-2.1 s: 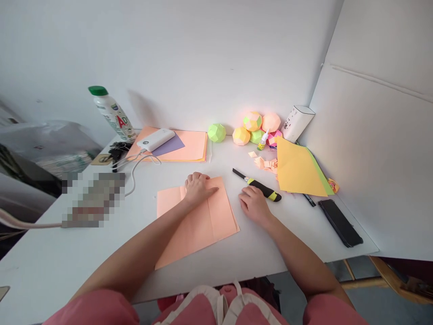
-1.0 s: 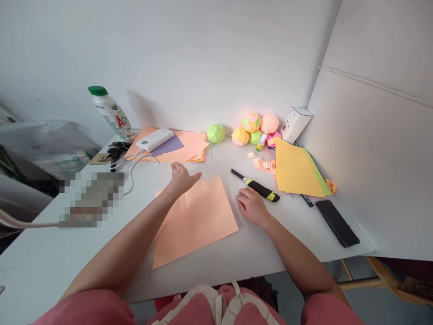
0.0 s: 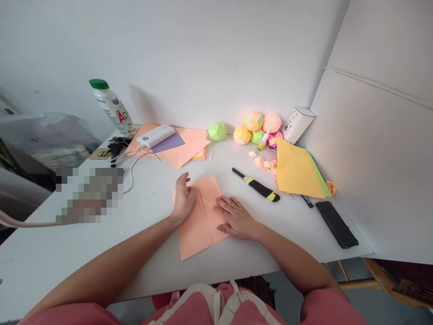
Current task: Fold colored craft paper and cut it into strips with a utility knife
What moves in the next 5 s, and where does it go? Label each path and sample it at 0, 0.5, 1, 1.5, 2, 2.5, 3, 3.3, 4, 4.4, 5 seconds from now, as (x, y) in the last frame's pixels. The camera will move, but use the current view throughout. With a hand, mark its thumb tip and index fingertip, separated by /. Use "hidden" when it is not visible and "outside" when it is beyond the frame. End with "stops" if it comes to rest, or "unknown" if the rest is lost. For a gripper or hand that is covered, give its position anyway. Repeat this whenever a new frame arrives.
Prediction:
black and yellow utility knife: (257, 186) (257, 186) (257, 186) (257, 186) (256, 185) (263, 226) (260, 237) (259, 237) (251, 248) (249, 240) (244, 231)
peach craft paper sheet: (202, 217) (203, 217) (202, 219) (201, 215) (196, 209) stops
left hand: (194, 188)/(189, 172) (214, 201)/(220, 192) (213, 201)/(221, 192) (212, 198)/(218, 188) (206, 197)/(216, 197) (215, 200)/(214, 201) (214, 199)/(214, 201) (217, 200)/(215, 202) (228, 218)/(221, 194) (229, 228)/(221, 192) (229, 229)/(222, 193)
right hand: (216, 227)/(213, 207) (216, 227)/(213, 206) (224, 217)/(221, 219) (226, 223)/(228, 227) (258, 192)/(256, 183) (276, 233)/(266, 221) (276, 247)/(264, 233) (275, 249)/(263, 234) (264, 264)/(254, 246) (264, 259)/(255, 243) (256, 245)/(248, 232)

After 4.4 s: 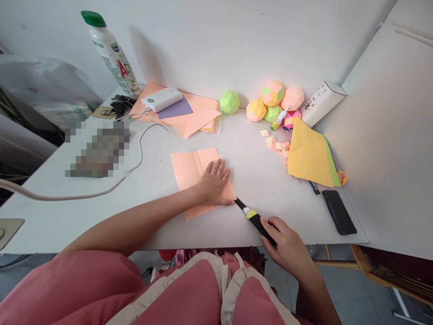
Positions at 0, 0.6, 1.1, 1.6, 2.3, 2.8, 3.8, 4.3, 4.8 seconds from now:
black and yellow utility knife: (254, 218) (250, 209) (252, 215) (251, 210) (247, 200) (245, 191) (241, 174) (244, 175) (251, 169)
peach craft paper sheet: (203, 182) (204, 182) (208, 191) (208, 192) (208, 193) (208, 194) (210, 195) stops
peach paper quarter sheet: hidden hidden hidden hidden hidden hidden hidden (207, 194) (198, 131)
left hand: (234, 204)/(229, 169) (235, 205)/(230, 171) (238, 217)/(234, 179) (231, 194)/(231, 181) unknown
right hand: (267, 235)/(259, 220) (261, 222)/(253, 210) (262, 229)/(255, 215) (261, 225)/(253, 211) (257, 213)/(250, 200) (254, 204)/(248, 192) (248, 185)/(243, 174) (254, 183)/(246, 174) (260, 177)/(253, 168)

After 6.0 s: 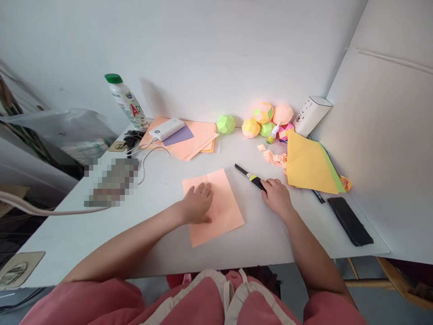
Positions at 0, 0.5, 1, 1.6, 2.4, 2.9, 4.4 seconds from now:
black and yellow utility knife: (256, 181) (260, 184) (260, 184) (260, 184) (260, 184) (260, 184) (263, 218)
peach craft paper sheet: (212, 206) (228, 207) (225, 207) stops
left hand: (209, 220)/(213, 196) (234, 217)/(231, 192) (202, 177)/(207, 168) (226, 193)/(227, 187) (225, 195)/(225, 186) (222, 189)/(223, 183) (227, 197)/(230, 198)
right hand: (264, 190)/(260, 182) (242, 207)/(234, 188) (228, 229)/(224, 207) (230, 202)/(225, 197) (247, 246)/(244, 241) (229, 192)/(228, 190) (279, 231)/(271, 217)

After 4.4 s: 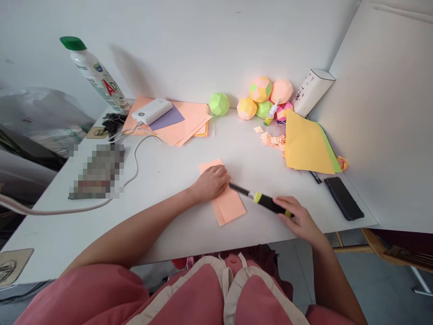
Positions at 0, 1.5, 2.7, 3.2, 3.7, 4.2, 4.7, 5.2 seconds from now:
black and yellow utility knife: (264, 200) (268, 234) (256, 206) (256, 206) (248, 194) (242, 180) (239, 176) (245, 173)
left hand: (226, 182)/(229, 182) (241, 205)/(233, 178) (243, 212)/(234, 179) (233, 193)/(226, 169) (235, 193)/(224, 166) (235, 193)/(225, 165) (235, 192)/(225, 165) (223, 176)/(219, 158)
right hand: (279, 212)/(271, 199) (289, 257)/(277, 242) (271, 222)/(262, 211) (271, 221)/(261, 210) (260, 206)/(253, 196) (252, 191)/(246, 182) (250, 187)/(243, 178) (256, 184)/(250, 175)

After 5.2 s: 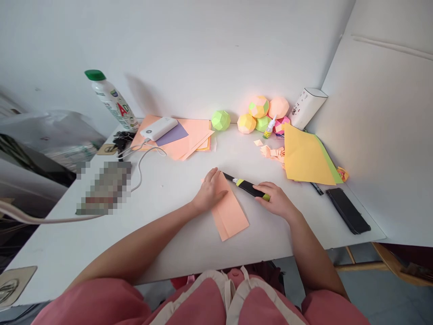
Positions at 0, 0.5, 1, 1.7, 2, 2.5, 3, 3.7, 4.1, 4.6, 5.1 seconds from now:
peach paper strip: hidden hidden hidden hidden hidden hidden (224, 200) (223, 198) (224, 198) (195, 154) (192, 142)
left hand: (224, 189)/(220, 171) (226, 190)/(222, 171) (225, 191)/(222, 172) (222, 187)/(216, 166) (212, 174)/(210, 164) (209, 169)/(207, 168) (215, 196)/(218, 174) (214, 189)/(219, 174) (215, 188)/(217, 181) (191, 156)/(185, 161) unknown

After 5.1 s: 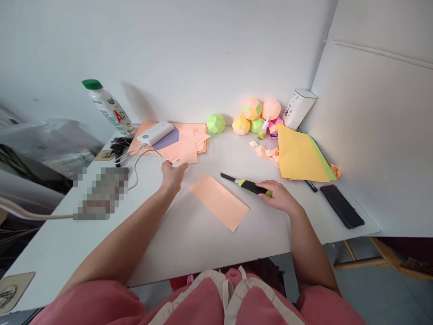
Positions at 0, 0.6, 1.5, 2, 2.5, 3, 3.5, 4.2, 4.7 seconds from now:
right hand: (260, 193)/(254, 185) (256, 191)/(250, 184) (247, 195)/(242, 196) (247, 195)/(242, 195) (245, 197)/(239, 197) (239, 200)/(232, 196) (237, 204)/(230, 206) (230, 199)/(225, 203) (227, 196)/(225, 199)

